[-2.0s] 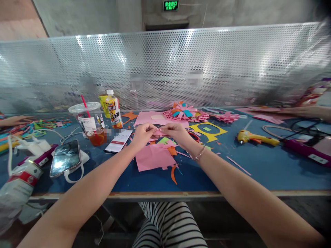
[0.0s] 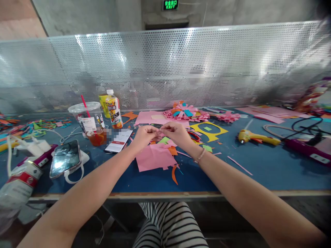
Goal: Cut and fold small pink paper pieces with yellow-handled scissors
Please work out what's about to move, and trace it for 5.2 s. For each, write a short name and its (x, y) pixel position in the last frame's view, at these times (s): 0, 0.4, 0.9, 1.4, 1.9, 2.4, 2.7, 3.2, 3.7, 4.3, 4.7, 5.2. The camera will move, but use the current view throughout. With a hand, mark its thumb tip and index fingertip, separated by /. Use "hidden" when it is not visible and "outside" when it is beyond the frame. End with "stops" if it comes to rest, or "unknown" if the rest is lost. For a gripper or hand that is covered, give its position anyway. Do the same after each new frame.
left hand: (163, 132)/(160, 132) (161, 130)/(160, 133) (159, 129)/(157, 131) (159, 129)/(157, 129) (160, 129)/(158, 131) (159, 131)/(157, 133) (157, 129)/(156, 132) (162, 132)/(160, 130) (158, 131)/(159, 129) (158, 134)/(160, 130) (155, 131)/(157, 131) (159, 130)/(157, 130)

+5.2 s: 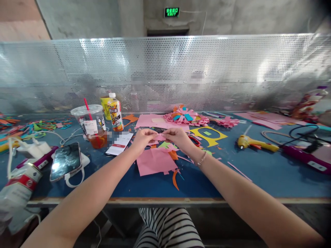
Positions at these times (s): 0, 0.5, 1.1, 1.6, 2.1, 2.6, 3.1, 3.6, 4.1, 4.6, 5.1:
left hand: (159, 134)/(158, 134) (157, 133)/(156, 134) (161, 137)/(160, 134) (158, 136)/(159, 133) (159, 132)/(155, 136) (159, 134)/(156, 136) (157, 131)/(156, 134) (156, 131)/(157, 132) (153, 134)/(149, 132) (148, 134)/(149, 133) (154, 131)/(156, 133)
right hand: (162, 135)/(162, 135) (161, 135)/(161, 134) (162, 134)/(163, 134) (164, 135)/(162, 131) (165, 131)/(164, 131) (165, 132)/(162, 131) (166, 134)/(158, 133) (164, 135)/(156, 133) (166, 132)/(170, 137) (167, 135)/(165, 135) (165, 138)/(161, 129)

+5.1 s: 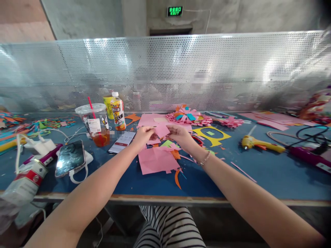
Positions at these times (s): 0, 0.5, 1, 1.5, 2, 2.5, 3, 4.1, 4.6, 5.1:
left hand: (156, 130)/(158, 132) (158, 131)/(158, 130) (161, 134)/(159, 131) (159, 131)/(156, 128) (160, 133)/(157, 130) (162, 133)/(159, 130) (163, 136)/(162, 131) (163, 136)/(159, 136) (164, 134)/(158, 135) (161, 132)/(160, 130)
right hand: (167, 137)/(163, 128) (166, 132)/(164, 129) (170, 131)/(166, 129) (169, 132)/(166, 126) (165, 132)/(164, 129) (165, 131)/(165, 131) (164, 135)/(165, 131) (165, 138)/(167, 134) (165, 136)/(169, 133) (165, 134)/(168, 131)

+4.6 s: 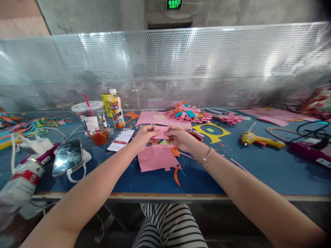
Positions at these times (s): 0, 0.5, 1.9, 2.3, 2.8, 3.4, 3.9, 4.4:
small pink paper square: (161, 132) (161, 131) (163, 132) (162, 132) (163, 132) (167, 128) stops
left hand: (163, 132)/(157, 133) (161, 130)/(159, 128) (163, 134)/(161, 131) (161, 128)/(159, 128) (163, 131)/(162, 131) (163, 130)/(159, 126) (163, 129)/(161, 127) (160, 130)/(162, 128)
right hand: (165, 134)/(169, 131) (164, 132)/(168, 129) (167, 133)/(168, 130) (165, 135)/(163, 129) (161, 132)/(162, 134) (167, 127)/(167, 127) (167, 130)/(168, 128) (164, 130)/(165, 129)

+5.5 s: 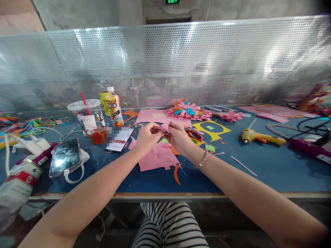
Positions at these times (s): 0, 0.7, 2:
left hand: (163, 131)/(162, 131) (163, 127)/(163, 130) (160, 123)/(159, 129)
right hand: (164, 130)/(169, 129) (161, 127)/(164, 130) (161, 126)/(161, 130)

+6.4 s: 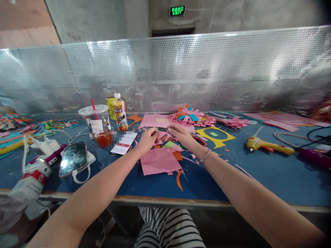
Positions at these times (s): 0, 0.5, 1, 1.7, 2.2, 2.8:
right hand: (168, 128)/(167, 129) (164, 135)/(166, 139) (166, 134)/(162, 132) (167, 134)/(162, 135) (168, 136)/(162, 137) (169, 137)/(161, 138)

